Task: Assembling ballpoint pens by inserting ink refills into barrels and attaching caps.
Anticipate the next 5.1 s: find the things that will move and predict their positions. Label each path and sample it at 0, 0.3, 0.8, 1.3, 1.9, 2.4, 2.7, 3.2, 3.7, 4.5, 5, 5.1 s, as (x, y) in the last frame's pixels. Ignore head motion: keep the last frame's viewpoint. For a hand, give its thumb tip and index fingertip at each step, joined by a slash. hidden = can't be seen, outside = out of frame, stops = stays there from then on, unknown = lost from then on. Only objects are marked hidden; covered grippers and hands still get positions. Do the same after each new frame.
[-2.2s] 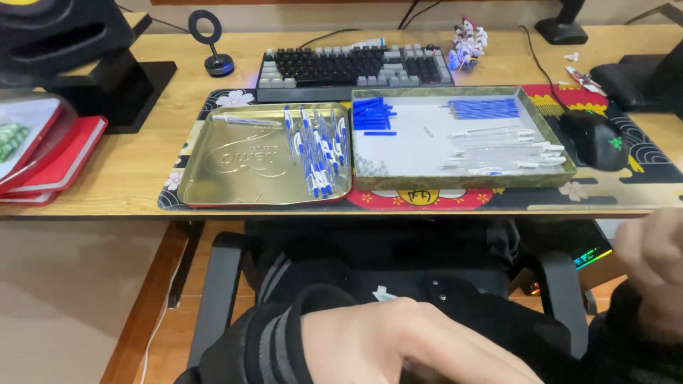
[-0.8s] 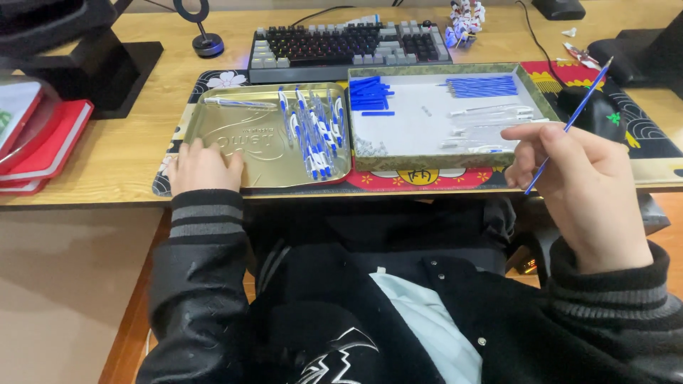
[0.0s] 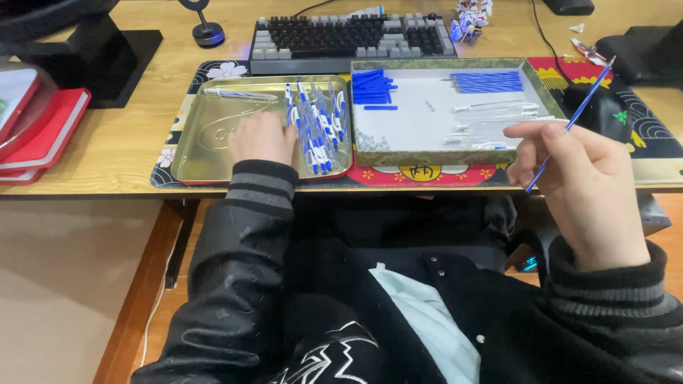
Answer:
thin blue ink refill: (571, 124) (577, 119) (545, 138) (519, 144) (479, 170) (488, 155) (531, 139) (517, 145) (468, 71) (375, 117) (366, 106) (365, 104)
clear pen barrel with white clip: (289, 107) (282, 113) (509, 163) (448, 157) (421, 173) (433, 174) (434, 185) (445, 198) (440, 217) (431, 218) stops
blue plastic pen plunger: hidden hidden hidden hidden hidden hidden hidden (475, 167) (429, 88) hidden hidden hidden
left hand: (298, 127)/(282, 136) (265, 138)/(264, 142) (452, 208)/(455, 197) (435, 176)/(442, 164) (415, 153)/(417, 139) (437, 170)/(434, 152) (440, 176)/(437, 159) (449, 198)/(455, 185) (451, 208)/(459, 201) (444, 206)/(453, 201) (438, 207)/(447, 204) (437, 205)/(446, 203)
right hand: (546, 123)/(506, 136) (551, 116)/(512, 139) (500, 135)/(486, 150) (495, 137)/(469, 158) (454, 161)/(432, 156) (473, 149)/(442, 156) (500, 133)/(467, 132) (481, 148)/(465, 161) (436, 93)/(436, 91) (369, 128)/(370, 124) (368, 113)/(373, 118) (368, 111)/(372, 117)

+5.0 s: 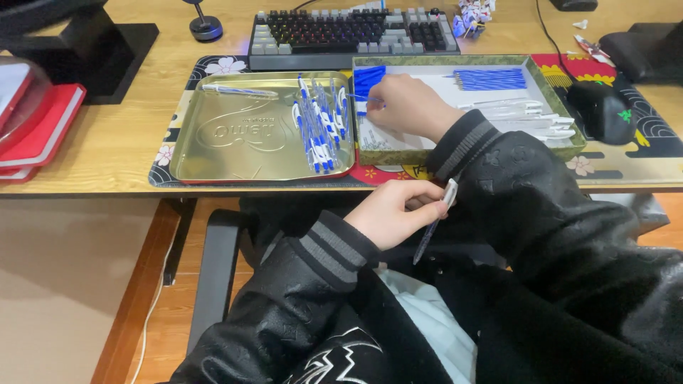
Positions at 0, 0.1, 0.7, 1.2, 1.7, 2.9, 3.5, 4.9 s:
thin blue ink refill: (368, 103) (367, 102) (368, 89) (367, 88) (386, 99) (553, 22) (546, 101) (372, 128)
clear pen barrel with white clip: (435, 221) (434, 221) (437, 221) (434, 218) (392, 146) (527, 60) (516, 118) (507, 117)
thin blue ink refill: hidden hidden hidden hidden hidden (402, 96) (401, 98) (471, 189)
left hand: (443, 208)/(452, 205) (442, 206)/(451, 204) (443, 204)/(450, 202) (439, 202)/(447, 201) (356, 125)/(360, 111) (399, 148)/(407, 141) (398, 151)/(406, 145) (449, 235)/(454, 232)
right hand: (370, 111)/(375, 116) (370, 109)/(374, 115) (379, 95)/(380, 104) (374, 95)/(375, 104) (386, 110)/(378, 136) (517, 56)/(516, 63) (528, 121)/(532, 118) (362, 144)/(363, 150)

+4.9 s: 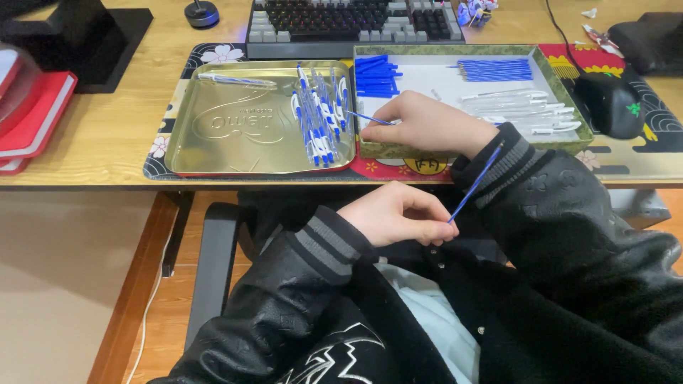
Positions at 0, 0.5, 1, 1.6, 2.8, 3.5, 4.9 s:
thin blue ink refill: (374, 119) (415, 74) (500, 57) (498, 66) (496, 66) (522, 56) (567, 132)
thin blue ink refill: (475, 183) (389, 102) (484, 67) (480, 69) hidden hidden hidden
clear pen barrel with white clip: hidden hidden (302, 121) (302, 121) (302, 121) (296, 114) (472, 152)
left hand: (452, 230)/(457, 227) (407, 150)/(416, 143) (415, 156)/(428, 155) (417, 163)/(432, 164) (275, 126)/(274, 122) (312, 135)/(309, 135) (421, 166)/(429, 151)
right hand: (363, 135)/(364, 142) (389, 95)/(387, 106) (498, 63)/(507, 65) (498, 75)/(503, 80) (494, 70)/(507, 85) (508, 55)/(509, 80) (528, 138)/(511, 127)

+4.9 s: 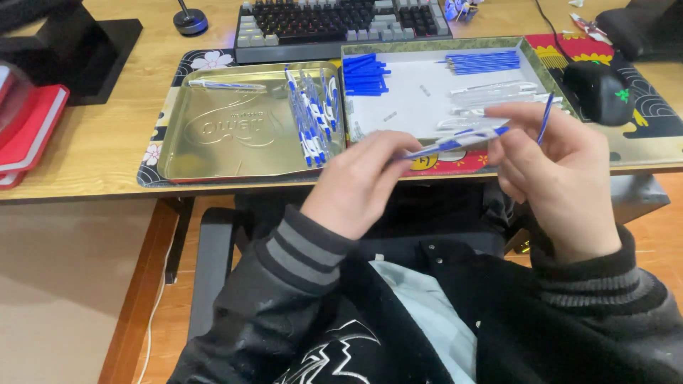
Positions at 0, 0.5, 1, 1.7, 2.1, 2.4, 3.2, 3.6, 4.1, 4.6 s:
thin blue ink refill: (544, 121) (514, 124) (532, 144) (471, 164) (473, 164) (466, 151) (523, 138) (557, 112) (449, 68) (349, 41)
clear pen barrel with white clip: (448, 144) (422, 171) (395, 144) (405, 163) (411, 162) (412, 165) (424, 199) (430, 213) (432, 225) (409, 212)
blue plastic pen plunger: hidden hidden hidden hidden hidden hidden (459, 156) (495, 123) (403, 79) hidden
left hand: (404, 161)/(411, 145) (432, 176)/(434, 161) (408, 144)/(411, 136) (407, 146)/(404, 126) (416, 157)/(408, 134) (421, 161)/(418, 141) (442, 198)/(444, 177) (445, 207)/(457, 201) (447, 219)/(457, 215) (427, 207)/(443, 198)
right hand: (507, 128)/(490, 118) (490, 128)/(462, 124) (530, 127)/(461, 159) (450, 157)/(427, 148) (445, 153)/(420, 153) (453, 144)/(433, 152) (466, 148)/(456, 148) (500, 122)/(503, 117) (415, 86)/(413, 88) (363, 60)/(364, 67)

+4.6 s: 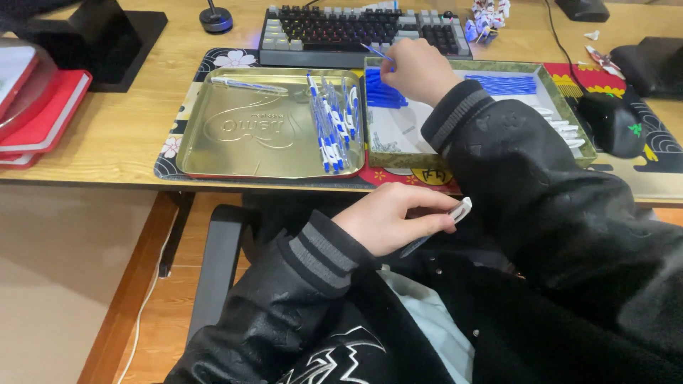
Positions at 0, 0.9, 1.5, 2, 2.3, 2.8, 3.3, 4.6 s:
thin blue ink refill: (376, 51) (441, 85) (509, 75) (536, 90) (546, 96) (552, 108) (528, 60) (388, 131)
clear pen barrel with white clip: (437, 226) (414, 161) (462, 97) (547, 43) (519, 118) (522, 129) hidden hidden
thin blue ink refill: hidden hidden hidden (450, 113) (453, 115) (444, 106) (456, 114) (484, 152)
left hand: (451, 221)/(464, 214) (399, 147)/(396, 126) (428, 165)/(437, 159) (430, 165)/(439, 161) (432, 166)/(442, 163) (426, 162)/(436, 159) (430, 166)/(439, 164) (449, 203)/(455, 205)
right hand: (387, 72)/(387, 78) (415, 100)/(421, 127) (459, 94)/(459, 114) (608, 66)/(618, 56) (520, 114)/(525, 113) (529, 124)/(537, 128) (495, 73)/(469, 77) (376, 148)/(374, 148)

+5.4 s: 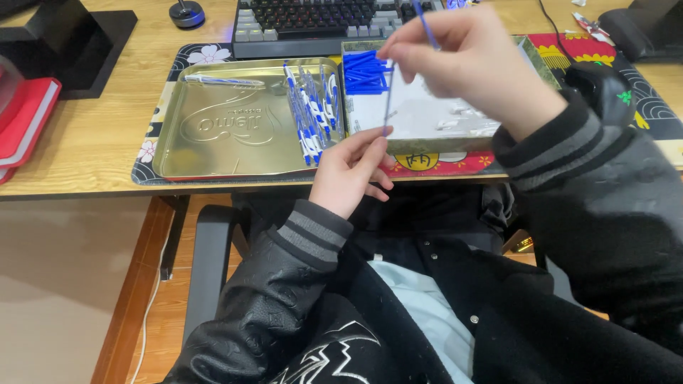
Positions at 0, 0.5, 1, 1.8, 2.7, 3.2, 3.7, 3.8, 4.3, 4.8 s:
thin blue ink refill: (426, 26) (500, 41) (493, 54) (496, 54) (652, 82) (599, 102) (589, 117) (566, 121) (472, 172) (500, 153)
thin blue ink refill: (388, 94) (475, 54) (469, 61) hidden hidden hidden hidden hidden hidden hidden
clear pen with blue plunger and white clip: hidden hidden hidden hidden (290, 132) (285, 131) (240, 102) (280, 103) (405, 150) (425, 164)
clear pen with blue plunger and white clip: hidden hidden hidden hidden (283, 130) (266, 133) (271, 139) stops
left hand: (383, 142)/(393, 133) (387, 150)/(403, 145) (388, 151)/(405, 147) (257, 116)/(272, 110) (293, 125)/(282, 112) (287, 152)/(272, 152) (232, 84)/(227, 87) (271, 89)/(270, 86) (399, 133)/(389, 128) (439, 168)/(437, 150)
right hand: (397, 49)/(387, 57) (489, 47)/(503, 59) (486, 68)/(496, 64) (488, 57)/(499, 69) (617, 87)/(580, 101) (574, 108)/(544, 131) (587, 94)/(532, 113) (550, 107)/(509, 123) (444, 163)/(420, 151) (476, 144)/(442, 150)

